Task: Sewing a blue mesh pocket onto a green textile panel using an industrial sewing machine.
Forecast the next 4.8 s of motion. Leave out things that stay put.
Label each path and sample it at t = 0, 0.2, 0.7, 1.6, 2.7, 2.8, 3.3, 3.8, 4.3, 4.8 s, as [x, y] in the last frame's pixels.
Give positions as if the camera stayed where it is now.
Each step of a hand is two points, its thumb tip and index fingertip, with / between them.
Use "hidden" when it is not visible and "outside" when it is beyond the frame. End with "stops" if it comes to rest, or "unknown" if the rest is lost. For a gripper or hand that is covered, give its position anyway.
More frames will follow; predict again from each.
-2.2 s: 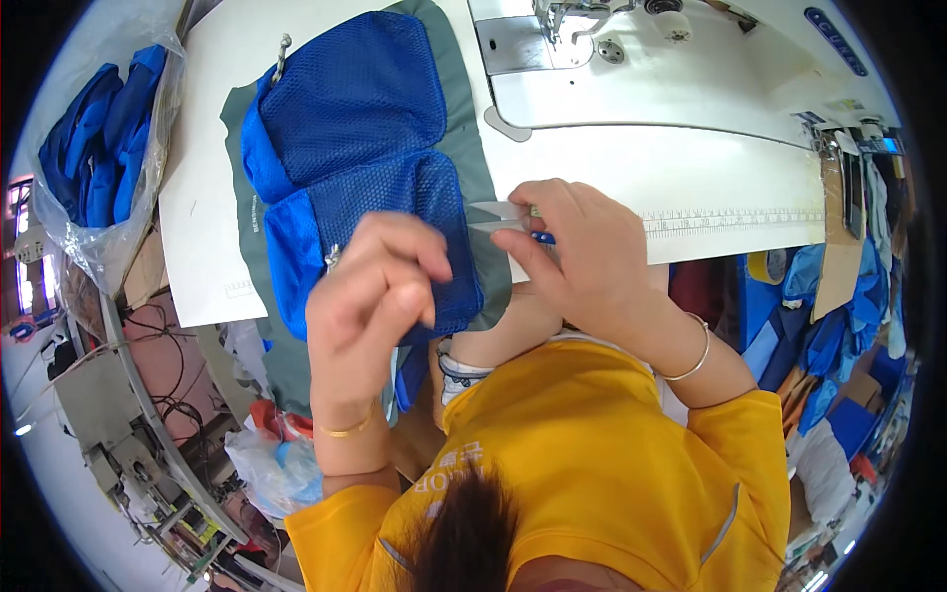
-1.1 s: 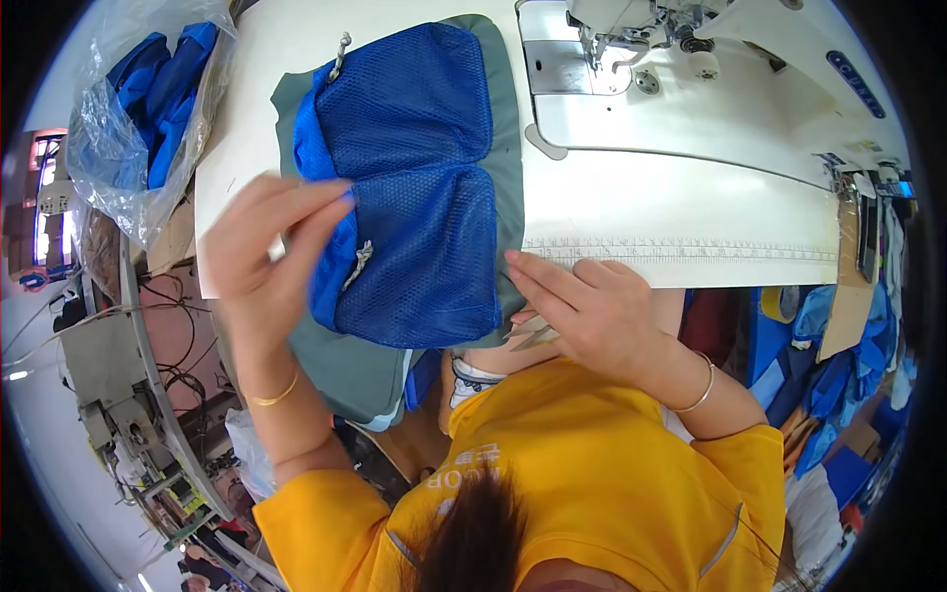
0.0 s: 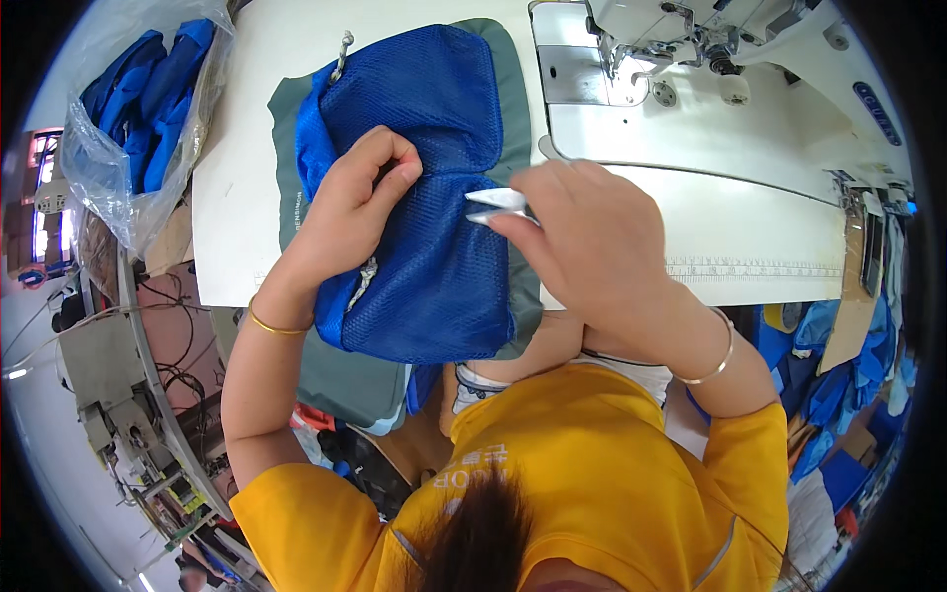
metal thread snips: [506, 207] [469, 170] [456, 173] [457, 179] [563, 276] [538, 313] [632, 264] [612, 290] [562, 278] [551, 290]
left hand: [414, 169]/[409, 174] [414, 169]/[410, 173] [417, 164]/[410, 173] [427, 179]/[436, 158] [405, 391]/[406, 359] [456, 389]/[459, 334] [519, 340]/[502, 291] [507, 301]/[517, 293] [508, 301]/[505, 290] [492, 284]/[486, 283]
right hand: [490, 233]/[526, 203] [457, 190]/[491, 180] [442, 193]/[479, 174] [447, 190]/[490, 181] [532, 295]/[573, 270] [526, 335]/[555, 318] [590, 276]/[604, 263] [563, 318]/[597, 262] [552, 296]/[579, 266] [538, 310]/[570, 283]

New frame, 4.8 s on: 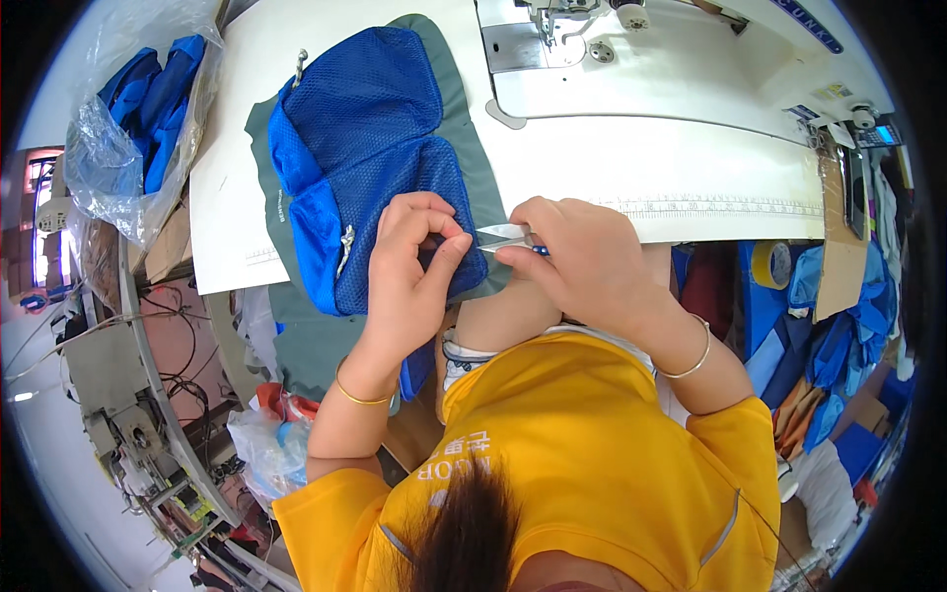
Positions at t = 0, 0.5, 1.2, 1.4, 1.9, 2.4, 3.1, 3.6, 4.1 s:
metal thread snips: [512, 238] [538, 207] [828, 181] hidden hidden hidden hidden hidden hidden
green textile panel: [314, 346] [314, 346] [314, 346] [314, 346] [314, 346] [314, 346] [296, 318] [270, 366] [279, 182]
left hand: [457, 240]/[451, 238] [477, 280]/[461, 232] outside [339, 67]/[334, 44] [336, 308]/[314, 313] [411, 282]/[391, 259] [252, 348]/[254, 337] [188, 392]/[196, 389] [86, 319]/[70, 319]
right hand: [501, 258]/[530, 231] [523, 220]/[551, 204] [834, 184]/[839, 188] [823, 170]/[832, 171] [699, 233]/[699, 223] [575, 300]/[569, 291] [447, 394]/[455, 382] [491, 298]/[503, 291] [419, 186]/[332, 270]

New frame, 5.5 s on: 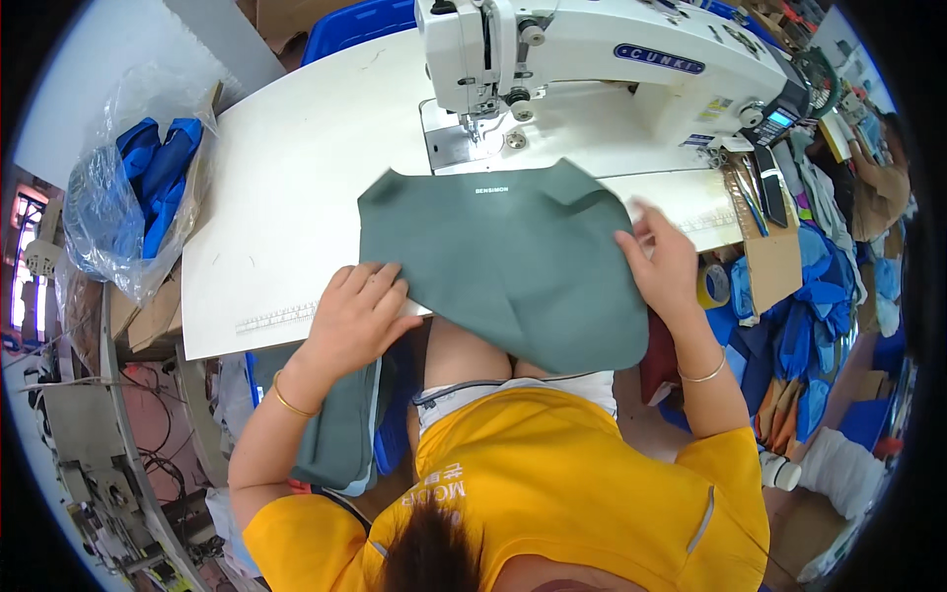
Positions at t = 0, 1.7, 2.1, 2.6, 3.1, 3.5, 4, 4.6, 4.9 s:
green textile panel: [503, 263] [470, 232] [481, 227] [487, 238] [479, 232] [506, 233] stops
blue mesh pocket: hidden hidden hidden [158, 171] [145, 180] [283, 178] [450, 291] [460, 283] [420, 385]
left hand: [416, 320]/[401, 284] [431, 241]/[419, 186] [468, 212]/[458, 161] [192, 175]/[192, 171] [118, 197]/[110, 195] [300, 230]/[296, 219] [498, 412]/[492, 408] [343, 350]/[392, 297] [366, 431]/[377, 319]
right hand: [624, 234]/[630, 209] [507, 220]/[492, 171] [532, 198]/[523, 157] [600, 194]/[591, 158] [595, 210]/[582, 168] [679, 493]/[618, 506] [528, 272]/[488, 238] [532, 332]/[492, 284] [500, 282]/[462, 262]

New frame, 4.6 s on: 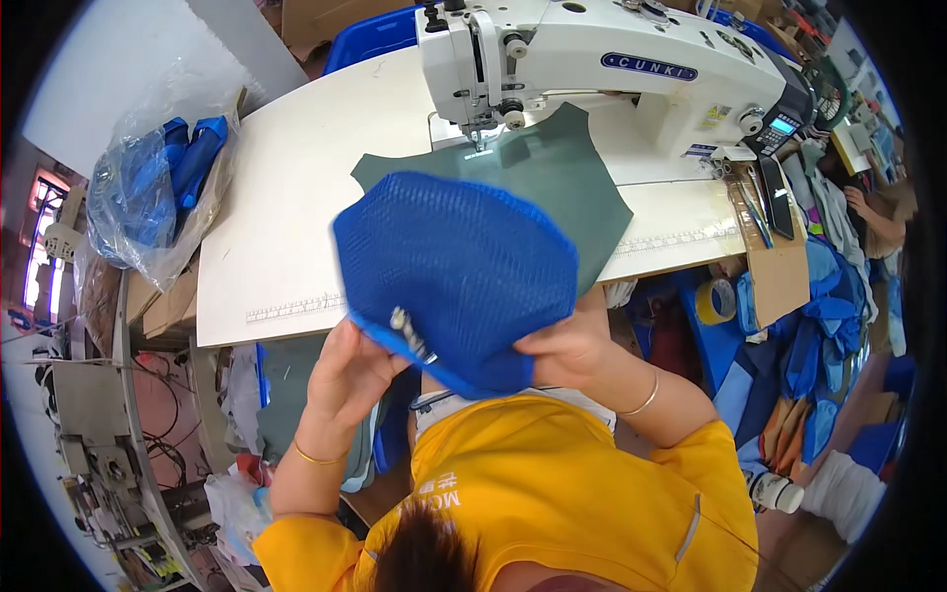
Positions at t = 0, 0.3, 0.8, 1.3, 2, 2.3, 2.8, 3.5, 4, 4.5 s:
blue mesh pocket: [451, 281] [408, 375] [468, 370] [471, 398] [477, 384] [480, 381] [476, 389] [453, 377] [444, 368] [445, 367]
left hand: [339, 337]/[391, 293] [352, 413]/[374, 312] [457, 387]/[453, 363] [460, 397]/[449, 372] [473, 414]/[454, 381] [463, 407]/[464, 377] [439, 356]/[444, 354] [439, 357]/[444, 338] [405, 362]/[399, 330] [439, 391]/[427, 351]
right hand: [517, 330]/[481, 284] [489, 281]/[456, 262] [506, 367]/[488, 345] [499, 402]/[479, 376] [493, 412]/[496, 370] [502, 407]/[505, 387] [502, 397]/[510, 376] [472, 400]/[479, 379] [479, 397]/[491, 372] [472, 413]/[481, 387]

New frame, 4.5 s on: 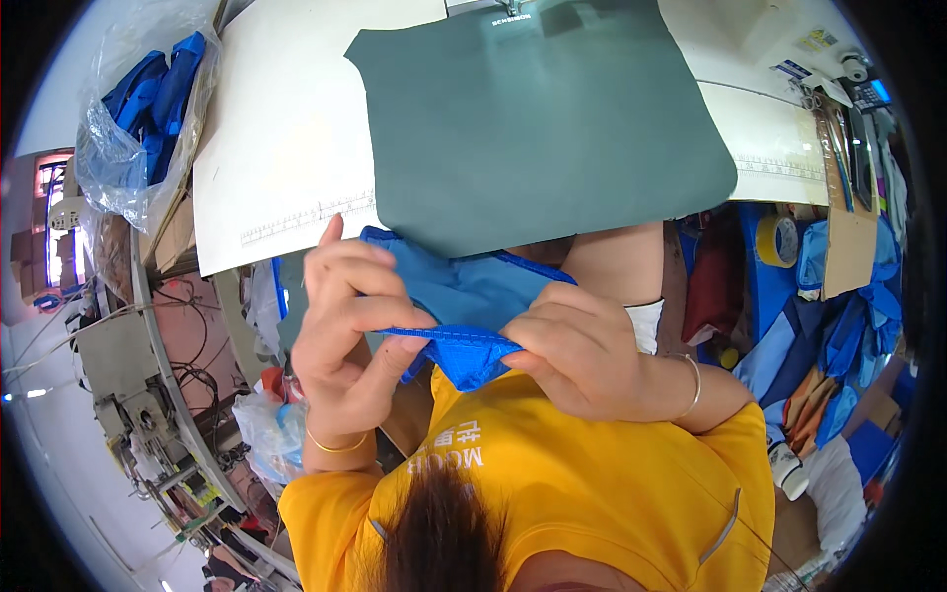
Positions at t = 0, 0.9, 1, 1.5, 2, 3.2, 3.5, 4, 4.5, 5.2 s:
green textile panel: [536, 130] [536, 130] [536, 130] [536, 130] [536, 130] [536, 130] [536, 130] [536, 130] [536, 130] [562, 138]
blue mesh pocket: [459, 311] [450, 330] [449, 328] [437, 297] [458, 252] [463, 139] [461, 143] [465, 135] [451, 122] [443, 112]
left hand: [449, 345]/[432, 292] [361, 299]/[373, 293] [362, 295]/[374, 288] [351, 248]/[361, 243] [375, 165]/[380, 175] [494, 52]/[493, 44] [471, 56]/[484, 46] [496, 78]/[503, 59] [500, 87]/[509, 62] [499, 91]/[511, 60]
right hand: [492, 368]/[505, 340] [489, 366]/[501, 297] [487, 366]/[493, 311] [473, 325]/[491, 296] [493, 257]/[500, 252] [522, 96]/[533, 113] [518, 103]/[529, 116] [517, 105]/[530, 119] [518, 98]/[530, 120] [560, 78]/[544, 46]

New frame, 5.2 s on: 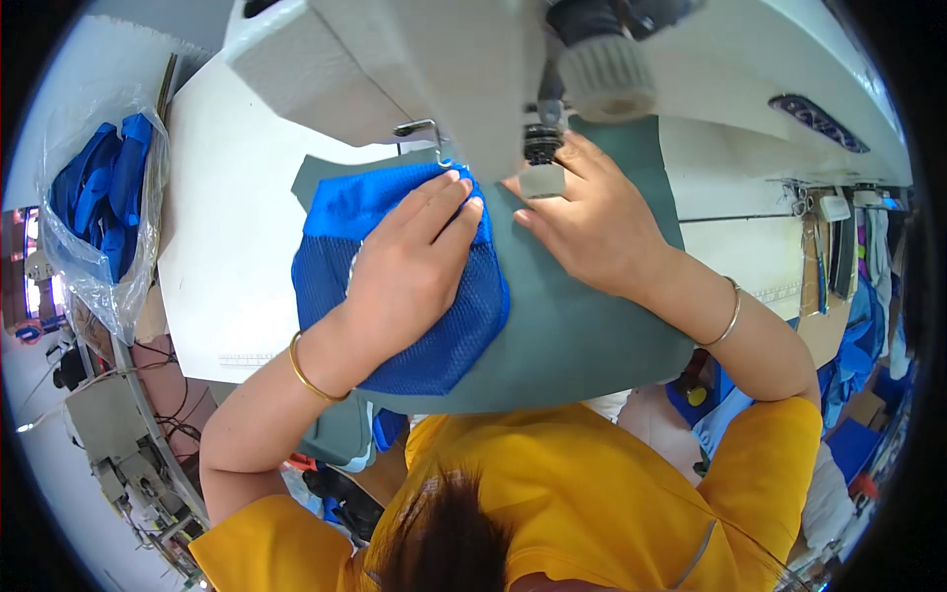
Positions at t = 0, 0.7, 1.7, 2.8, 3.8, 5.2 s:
green textile panel: [525, 274] [515, 244] [528, 299] [516, 269] [513, 250] [512, 242]
blue mesh pocket: [400, 275] [390, 242] [390, 239] [384, 234] [393, 229] [387, 215]
left hand: [458, 240]/[472, 205] [455, 200]/[471, 166] [450, 323]/[457, 296] [489, 240]/[479, 177] [488, 243]/[483, 183] [477, 216]/[477, 168]
right hand: [526, 216]/[511, 177] [526, 183]/[524, 153] [488, 213]/[504, 253] [491, 222]/[512, 256] [520, 228]/[509, 195] [527, 210]/[506, 175]

